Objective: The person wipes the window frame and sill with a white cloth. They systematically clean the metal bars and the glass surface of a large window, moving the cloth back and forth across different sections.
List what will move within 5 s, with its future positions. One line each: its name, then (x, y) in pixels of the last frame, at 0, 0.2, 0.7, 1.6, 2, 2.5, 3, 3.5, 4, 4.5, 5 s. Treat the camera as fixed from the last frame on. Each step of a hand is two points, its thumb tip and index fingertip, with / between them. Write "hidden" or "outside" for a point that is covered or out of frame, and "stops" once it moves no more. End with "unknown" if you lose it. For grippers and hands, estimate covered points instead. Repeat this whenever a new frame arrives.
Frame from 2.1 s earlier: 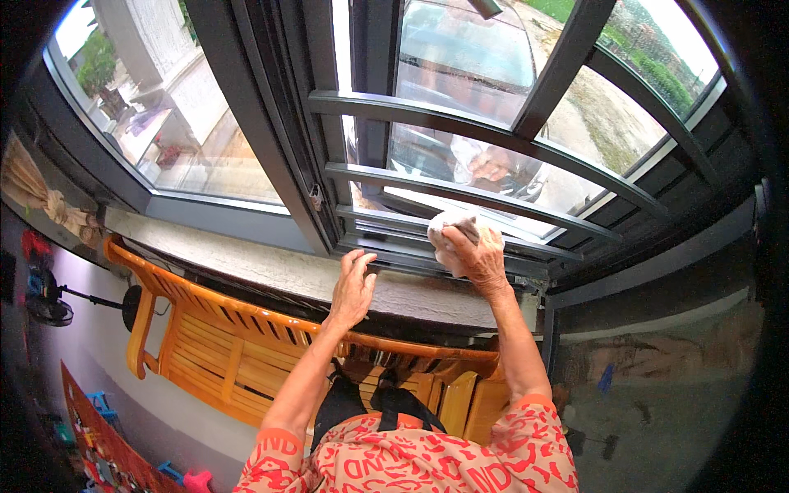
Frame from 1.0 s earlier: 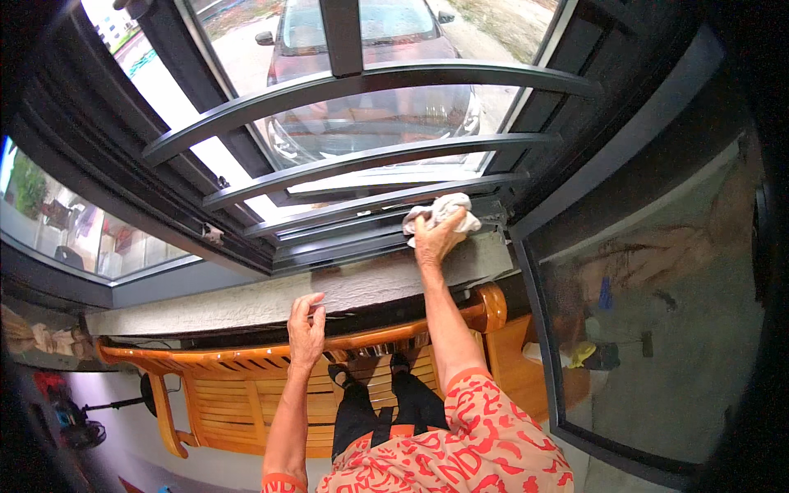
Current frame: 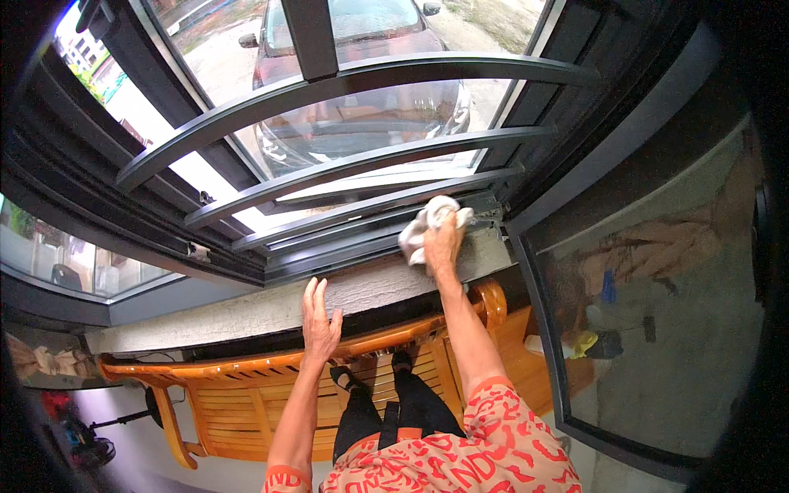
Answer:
white cloth: (430, 228) (437, 225) (394, 229) (381, 231) (449, 220) (362, 242) (355, 243) (375, 236) (324, 238) (333, 240) (289, 264)
left hand: (336, 308)/(326, 282) (340, 309)/(322, 280) (353, 314)/(335, 293) (344, 315)/(332, 299) (344, 315)/(332, 299) (360, 309)/(333, 296) (356, 310)/(334, 297) (356, 309)/(334, 296) (356, 311)/(336, 300) stops
right hand: (431, 229)/(446, 213) (434, 223)/(451, 198) (400, 230)/(398, 210) (394, 243)/(368, 237) (454, 235)/(437, 222) (372, 254)/(351, 241) (365, 249)/(349, 235) (382, 245)/(372, 228) (325, 248)/(306, 244) (338, 252)/(321, 247) (293, 272)/(281, 269)

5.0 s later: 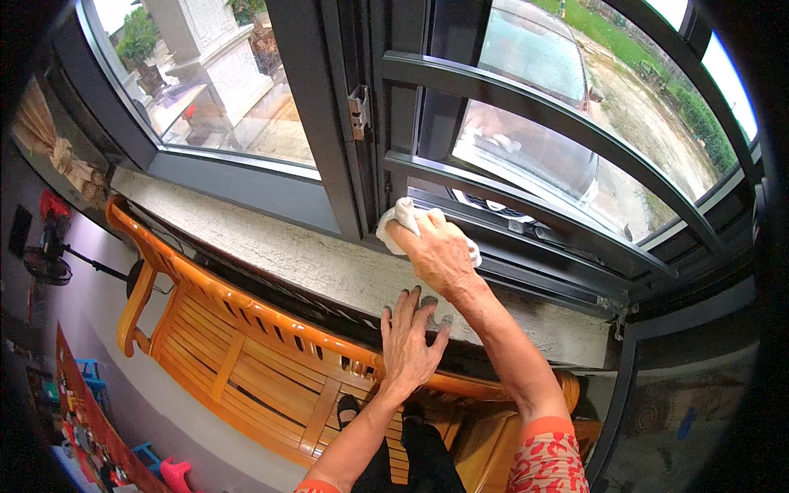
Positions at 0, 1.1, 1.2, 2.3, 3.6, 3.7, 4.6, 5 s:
white cloth: (411, 230) (471, 252) (478, 254) (520, 271) (424, 241) (416, 222) (425, 271) (359, 260)
left hand: (447, 330)/(433, 307) (442, 330)/(431, 312) (443, 330)/(431, 313) (434, 328)/(427, 313) (447, 329)/(434, 314) (444, 330)/(433, 313) (403, 316)/(374, 287) (344, 250)/(325, 242)
right hand: (408, 243)/(397, 229) (486, 277)/(469, 241) (495, 282)/(477, 244) (519, 302)/(522, 266) (440, 269)/(417, 242) (431, 248)/(408, 223) (435, 297)/(432, 256) (501, 245)/(497, 203)

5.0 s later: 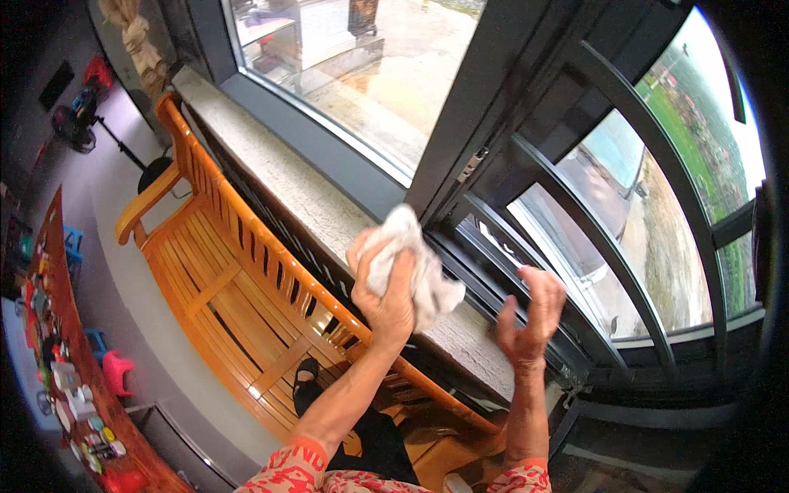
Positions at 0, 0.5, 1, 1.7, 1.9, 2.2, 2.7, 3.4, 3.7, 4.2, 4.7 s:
white cloth: (412, 265) (434, 212) (427, 184) (405, 236) (422, 195) (422, 192) (450, 137) (453, 140) (496, 48) (452, 149) (451, 123)
left hand: (404, 253)/(391, 240) (460, 213)/(452, 205) (465, 187)/(419, 164) (415, 230)/(388, 206) (438, 194)/(411, 161) (444, 201)/(416, 160) (476, 156)/(438, 100) (475, 141)/(449, 88) (524, 55)/outside (472, 144)/(444, 98) (457, 115)/(448, 75)
right hand: (513, 297)/(526, 269) (522, 281)/(534, 248) (521, 284)/(537, 245) (522, 284)/(539, 245) (520, 282)/(538, 243) (520, 283)/(539, 245) (515, 284)/(536, 246) stops

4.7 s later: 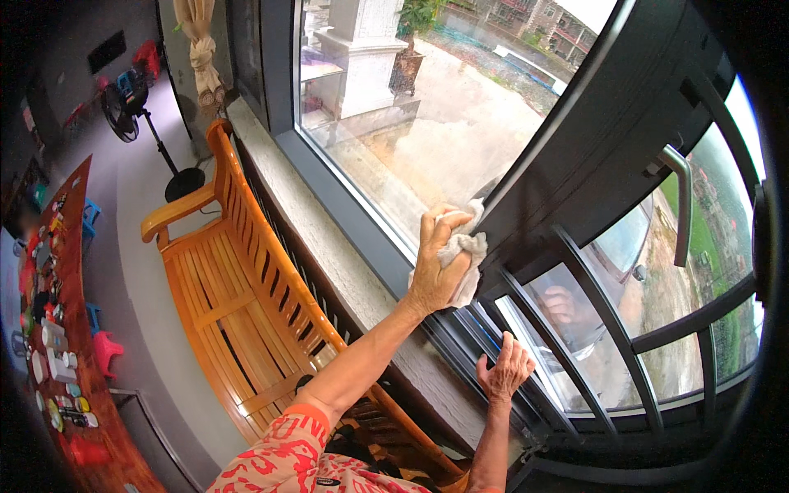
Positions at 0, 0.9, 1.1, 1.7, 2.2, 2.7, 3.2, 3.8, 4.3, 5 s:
white cloth: (461, 255) (410, 295) (407, 290) (385, 258) (410, 273) (371, 230) (368, 225) (406, 273) (379, 240) (314, 172)
left hand: (466, 251)/(466, 219) (421, 283)/(422, 273) (420, 282)/(412, 269) (394, 252)/(380, 234) (407, 291)/(415, 268) (368, 238)/(373, 222) (371, 234)/(365, 209) (404, 283)/(417, 269) (377, 252)/(383, 232) (315, 165)/(305, 146)
right hand: (488, 358)/(509, 333) (490, 361)/(513, 334) (491, 361)/(514, 334) (495, 367)/(516, 340) (495, 364)/(516, 340) (498, 367)/(517, 347) (501, 369)/(519, 349) (499, 365)/(518, 346) (492, 333)/(517, 315) (534, 243)/(582, 241)

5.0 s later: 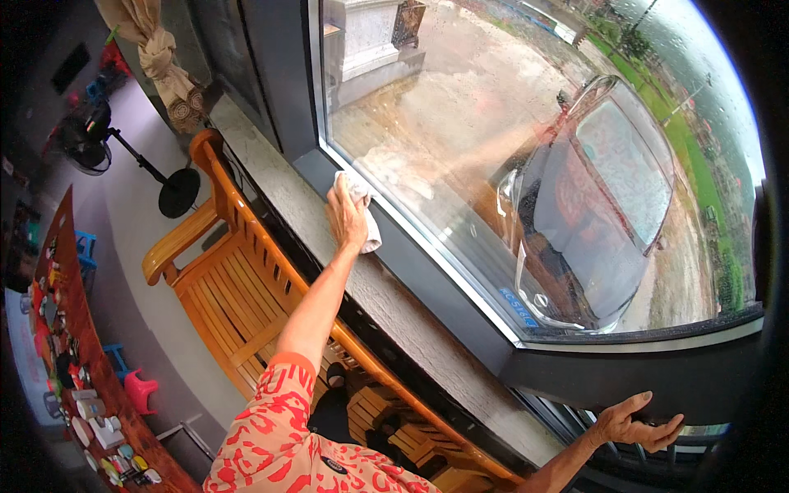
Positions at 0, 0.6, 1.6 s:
white cloth: (361, 210) (426, 273) (384, 220)
left hand: (359, 197)/(342, 173) (430, 279)/(446, 264) (390, 236)/(385, 207)
right hand: (652, 390)/(683, 410) (651, 390)/(678, 393) (654, 390)/(674, 387)

